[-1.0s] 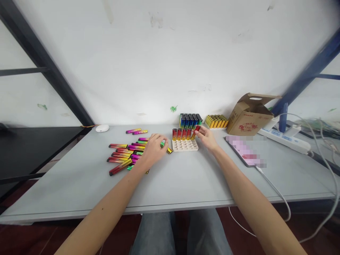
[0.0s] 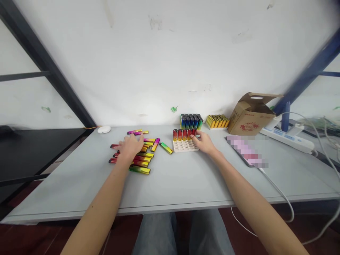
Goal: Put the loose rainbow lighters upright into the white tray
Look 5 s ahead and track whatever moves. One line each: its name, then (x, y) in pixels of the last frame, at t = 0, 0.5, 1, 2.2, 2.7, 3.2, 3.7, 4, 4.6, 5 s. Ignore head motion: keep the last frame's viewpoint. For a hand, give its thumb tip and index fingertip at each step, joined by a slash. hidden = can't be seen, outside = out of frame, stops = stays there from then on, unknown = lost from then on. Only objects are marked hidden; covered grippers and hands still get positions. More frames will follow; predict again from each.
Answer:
red-gold lighter: (115, 147) (123, 141) (128, 137) (183, 137) (190, 138) (193, 139) (189, 139) stops
left hand: (143, 135)/(136, 138) (132, 139)/(128, 138) (130, 140)/(126, 135) (179, 143)/(184, 146) (175, 142)/(179, 145) (175, 141)/(179, 145) (177, 142)/(181, 145) (178, 143)/(181, 147) (173, 141)/(176, 145) (171, 141)/(174, 144)
right hand: (191, 135)/(191, 136) (191, 135)/(193, 127) (191, 135)/(194, 126) (183, 136)/(177, 134) (191, 127)/(190, 134) (189, 129)/(183, 129) (188, 129)/(188, 142) (193, 128)/(196, 141) (191, 129)/(194, 140) (189, 130)/(193, 141)

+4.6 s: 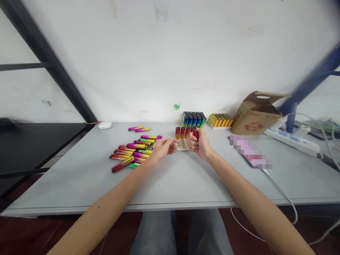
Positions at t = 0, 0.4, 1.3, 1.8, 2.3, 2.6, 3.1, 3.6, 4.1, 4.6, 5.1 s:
red-gold lighter: (195, 135) (194, 136) (189, 138) (188, 137) (182, 136) (180, 135) (179, 136) (178, 135) stops
left hand: (175, 139)/(178, 143) (173, 139)/(176, 142) (172, 138)/(175, 141) (172, 139)/(175, 141) (171, 139)/(175, 140) (169, 138)/(174, 139) (170, 136)/(175, 141) (171, 136)/(176, 142) (176, 147)/(178, 149) (153, 143)/(156, 139) (126, 142)/(131, 136)
right hand: (194, 127)/(197, 138) (192, 128)/(195, 139) (192, 130)/(184, 132) (184, 134)/(181, 136) (180, 137)/(181, 131) (180, 137)/(182, 133) (180, 135)/(178, 131) (183, 135)/(179, 130) (187, 136)/(190, 122) (189, 133)/(192, 122) (191, 131)/(193, 122)

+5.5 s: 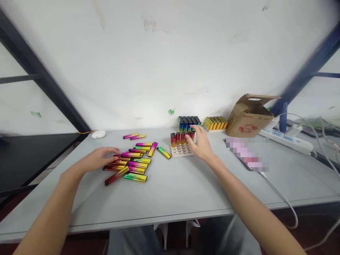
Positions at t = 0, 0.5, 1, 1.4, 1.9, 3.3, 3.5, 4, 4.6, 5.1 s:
red-gold lighter: (113, 154) (114, 151) (146, 130) (171, 147) (190, 139) (164, 144) (163, 145) (166, 150) (168, 151) (169, 152)
left hand: (120, 157)/(119, 156) (110, 155)/(110, 150) (145, 124)/(145, 123) (169, 141)/(174, 136) (171, 142)/(175, 138) (169, 141)/(171, 143) (162, 137)/(170, 143) (165, 139)/(168, 151) (168, 144)/(170, 153) (169, 144)/(171, 153)
right hand: (187, 136)/(189, 127) (186, 137)/(187, 127) (186, 139)/(183, 135) (174, 148)/(174, 147) (189, 132)/(191, 135) (210, 124)/(185, 124) (210, 124)/(188, 125) (209, 125)/(191, 126) (206, 127)/(189, 128) (206, 127)/(189, 127)

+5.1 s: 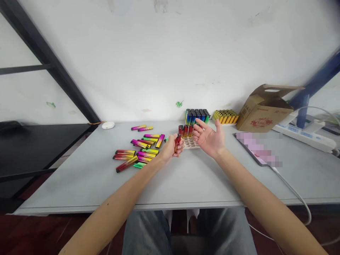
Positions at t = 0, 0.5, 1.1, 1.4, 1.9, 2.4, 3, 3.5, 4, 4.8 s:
red-gold lighter: (177, 142) (176, 141) (181, 141) (184, 138) (193, 128) (189, 133) (190, 130) stops
magenta-gold lighter: (139, 143) (139, 143) (139, 143) (139, 143) (139, 143) (139, 143) (142, 142) (145, 140) (143, 144) (155, 133)
left hand: (178, 135)/(179, 144) (176, 135)/(178, 142) (181, 135)/(184, 137) (192, 141)/(194, 141) (182, 134)/(183, 133) (166, 133)/(167, 133) (148, 126)/(150, 127) (150, 143)/(152, 139) (143, 137)/(146, 136) (152, 125)/(153, 121)
right hand: (216, 119)/(198, 119) (218, 118)/(200, 118) (205, 120)/(196, 123) (188, 133)/(186, 132) (197, 125)/(197, 123) (189, 134)/(188, 130) (193, 133)/(189, 127) (194, 133)/(192, 126) (194, 133)/(192, 126) (193, 131)/(190, 127)

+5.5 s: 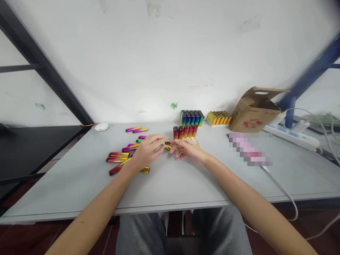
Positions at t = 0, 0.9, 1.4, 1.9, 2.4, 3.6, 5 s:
bunch of red-gold lighters: (118, 161) (122, 161) (118, 153) (151, 136) (157, 144) stops
red-gold lighter: hidden hidden hidden hidden hidden (183, 129) (193, 135)
left hand: (164, 146)/(168, 143) (117, 171)/(122, 153) (118, 160)/(116, 157) (145, 139)/(148, 138) (156, 145)/(158, 142) (164, 145)/(164, 138) (164, 142)/(165, 132)
right hand: (175, 139)/(170, 145) (181, 134)/(175, 136) (183, 134)/(177, 135) (179, 138)/(175, 138) (184, 131)/(179, 135) (186, 129)/(183, 130) (194, 125)/(195, 139)

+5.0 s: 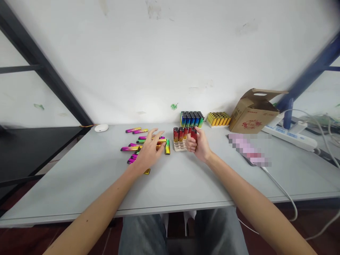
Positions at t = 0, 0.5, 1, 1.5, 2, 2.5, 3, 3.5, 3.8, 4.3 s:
red-gold lighter: (194, 136) (194, 136) (193, 136) (191, 133) (192, 133) (187, 133) stops
red-gold lighter: hidden hidden hidden hidden hidden (160, 141) (160, 142) (160, 143) (158, 141) (170, 145)
left hand: (164, 143)/(165, 133) (165, 145)/(166, 137) (165, 145)/(166, 138) (159, 140)/(160, 135) (161, 141)/(162, 137) (162, 143)/(164, 137) (159, 143)/(160, 139) (156, 143)/(156, 143) (161, 141)/(162, 140) (173, 149)/(172, 137)
right hand: (194, 126)/(196, 140) (193, 128)/(196, 139) (192, 128)/(195, 141) (195, 127)/(186, 128) (191, 126)/(186, 130) (189, 134)/(188, 127) (191, 134)/(186, 129) (186, 138)/(181, 132) (181, 143)/(177, 134) (172, 151)/(170, 149)

